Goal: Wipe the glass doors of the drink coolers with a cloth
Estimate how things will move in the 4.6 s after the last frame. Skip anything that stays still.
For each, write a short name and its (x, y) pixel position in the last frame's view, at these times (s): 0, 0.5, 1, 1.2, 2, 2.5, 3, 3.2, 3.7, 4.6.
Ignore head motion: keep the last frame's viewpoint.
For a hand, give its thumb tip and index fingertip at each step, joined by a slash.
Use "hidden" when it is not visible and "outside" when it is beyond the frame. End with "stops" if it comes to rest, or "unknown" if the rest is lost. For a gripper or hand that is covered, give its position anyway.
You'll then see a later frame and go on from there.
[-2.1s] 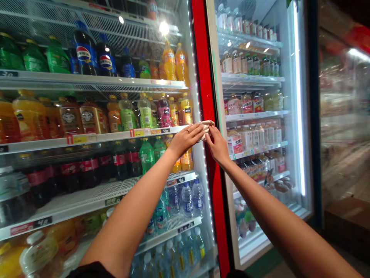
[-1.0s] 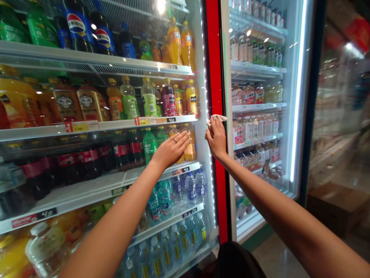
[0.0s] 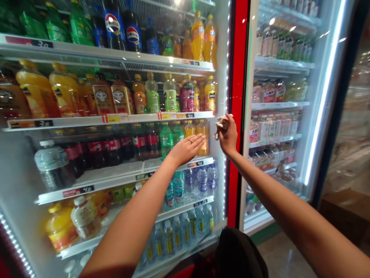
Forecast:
beige cleaning cloth: (221, 124) (218, 121) (214, 115) (217, 124) (204, 123) (200, 122) (202, 122) (205, 124) (200, 123) (183, 128)
left hand: (195, 148)/(205, 142) (175, 153)/(188, 144) (176, 153)/(188, 144) (176, 153)/(188, 144) (175, 152)/(187, 144) (175, 152)/(187, 144) (176, 152)/(187, 144) (176, 153)/(187, 144) (173, 151)/(186, 145) (158, 153)/(170, 139)
right hand: (220, 128)/(222, 116) (215, 124)/(212, 119) (211, 130)/(208, 114) (219, 130)/(222, 115) (203, 128)/(200, 116) (196, 130)/(194, 116) (196, 131)/(193, 116) (199, 133)/(196, 120) (196, 132)/(190, 119) (182, 137)/(173, 126)

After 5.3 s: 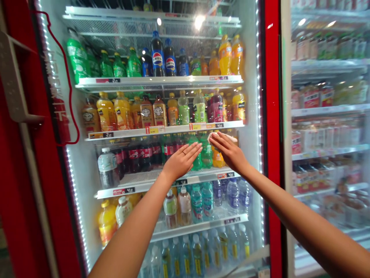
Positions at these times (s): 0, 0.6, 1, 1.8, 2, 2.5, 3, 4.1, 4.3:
beige cleaning cloth: (220, 137) (215, 136) (202, 140) (201, 134) (190, 134) (188, 130) (187, 131) (180, 136) (169, 135)
left hand: (190, 161)/(201, 148) (189, 163)/(200, 150) (174, 169)/(185, 157) (173, 169)/(182, 157) (172, 169)/(183, 157) (172, 170)/(183, 158) (173, 170)/(182, 158) (156, 176)/(167, 165) (157, 177)/(167, 165)
right hand: (220, 147)/(207, 139) (214, 145)/(205, 135) (205, 150)/(194, 141) (199, 142)/(191, 131) (189, 144)/(179, 133) (188, 140)/(174, 130) (187, 142)/(173, 132) (182, 145)/(165, 137) (170, 145)/(152, 136)

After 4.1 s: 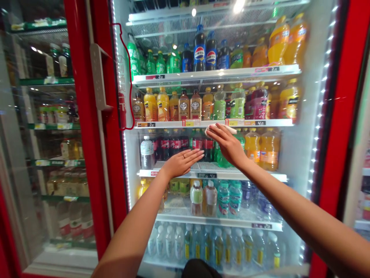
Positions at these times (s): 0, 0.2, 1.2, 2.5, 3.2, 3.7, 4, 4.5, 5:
beige cleaning cloth: (220, 130) (208, 128) (207, 129) (195, 138) (194, 129) (190, 132) (189, 130) (191, 136) (185, 137)
left hand: (191, 165)/(203, 156) (191, 166)/(201, 157) (190, 166)/(200, 158) (192, 143)/(194, 137) (192, 140)/(196, 132) (186, 141)/(194, 130) (185, 143)/(193, 129) (185, 144)/(195, 133) (178, 145)/(188, 138)
right hand: (219, 140)/(205, 130) (207, 139)/(194, 128) (206, 138)/(192, 129) (209, 162)/(198, 159) (206, 163)/(195, 156) (206, 162)/(196, 156) (207, 161)/(195, 155) (205, 161)/(197, 154) (194, 162)/(184, 149)

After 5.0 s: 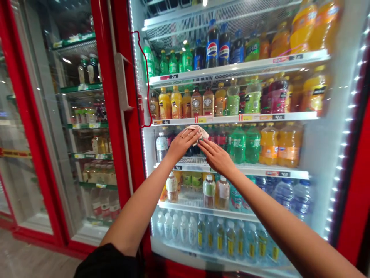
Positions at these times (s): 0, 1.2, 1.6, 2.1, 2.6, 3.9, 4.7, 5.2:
beige cleaning cloth: (198, 133) (173, 129) (168, 128) (159, 124) (148, 125) (145, 140) (148, 146) (159, 143)
left hand: (191, 140)/(201, 134) (169, 139)/(177, 126) (161, 138)/(172, 128) (157, 136)/(164, 122) (148, 136)/(153, 123) (146, 150)/(149, 136) (151, 155)/(152, 141) (156, 156)/(161, 142)
right hand: (207, 156)/(197, 144) (194, 158)/(187, 147) (181, 159)/(173, 148) (178, 160)/(172, 149) (178, 160)/(172, 149) (181, 160)/(173, 148) stops

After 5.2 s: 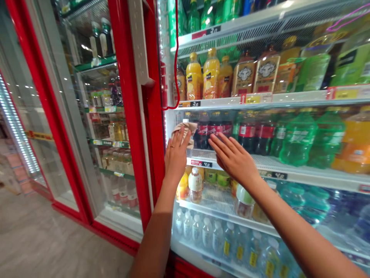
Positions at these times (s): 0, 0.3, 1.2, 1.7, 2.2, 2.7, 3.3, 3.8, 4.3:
beige cleaning cloth: (186, 131) (184, 133) (190, 138) (188, 145) (192, 136) (207, 124) (205, 129) (217, 131) (222, 131)
left hand: (180, 148)/(189, 130) (183, 150)/(190, 131) (189, 151)/(167, 140) (180, 154)/(183, 147) (175, 154)/(176, 141) (176, 160)/(180, 147) (186, 163)/(189, 148) (201, 167)/(203, 150) (205, 168)/(208, 151)
right hand: (217, 156)/(210, 141) (219, 159)/(211, 145) (191, 150)/(184, 136) (192, 147)/(181, 142) (195, 138)/(184, 131) (202, 140)/(192, 130) (205, 145)/(192, 135) (218, 146)/(201, 136) (221, 147)/(205, 134)

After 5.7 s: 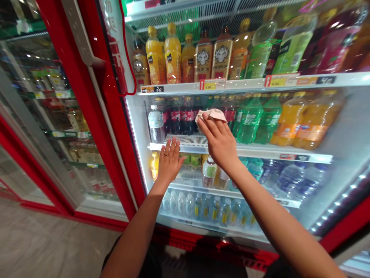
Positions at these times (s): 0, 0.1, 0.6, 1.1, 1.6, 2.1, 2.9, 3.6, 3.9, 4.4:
beige cleaning cloth: (211, 117) (206, 121) (221, 129) (223, 130) (226, 124) (234, 130) (230, 130) (234, 120) (243, 118) (244, 119)
left hand: (185, 157)/(179, 141) (185, 157)/(178, 141) (190, 158)/(186, 142) (209, 159)/(207, 142) (210, 158)/(208, 144) (230, 143)/(239, 127) (233, 144)/(237, 131) (229, 136)/(251, 121) (236, 134)/(262, 119) (240, 135)/(262, 121)
right hand: (211, 136)/(198, 118) (208, 140)/(194, 123) (222, 146)/(208, 131) (223, 146)/(211, 131) (225, 142)/(213, 126) (236, 135)/(233, 129) (252, 158)/(262, 142) (253, 158)/(265, 141) (263, 159)/(278, 142) (264, 161)/(277, 145)

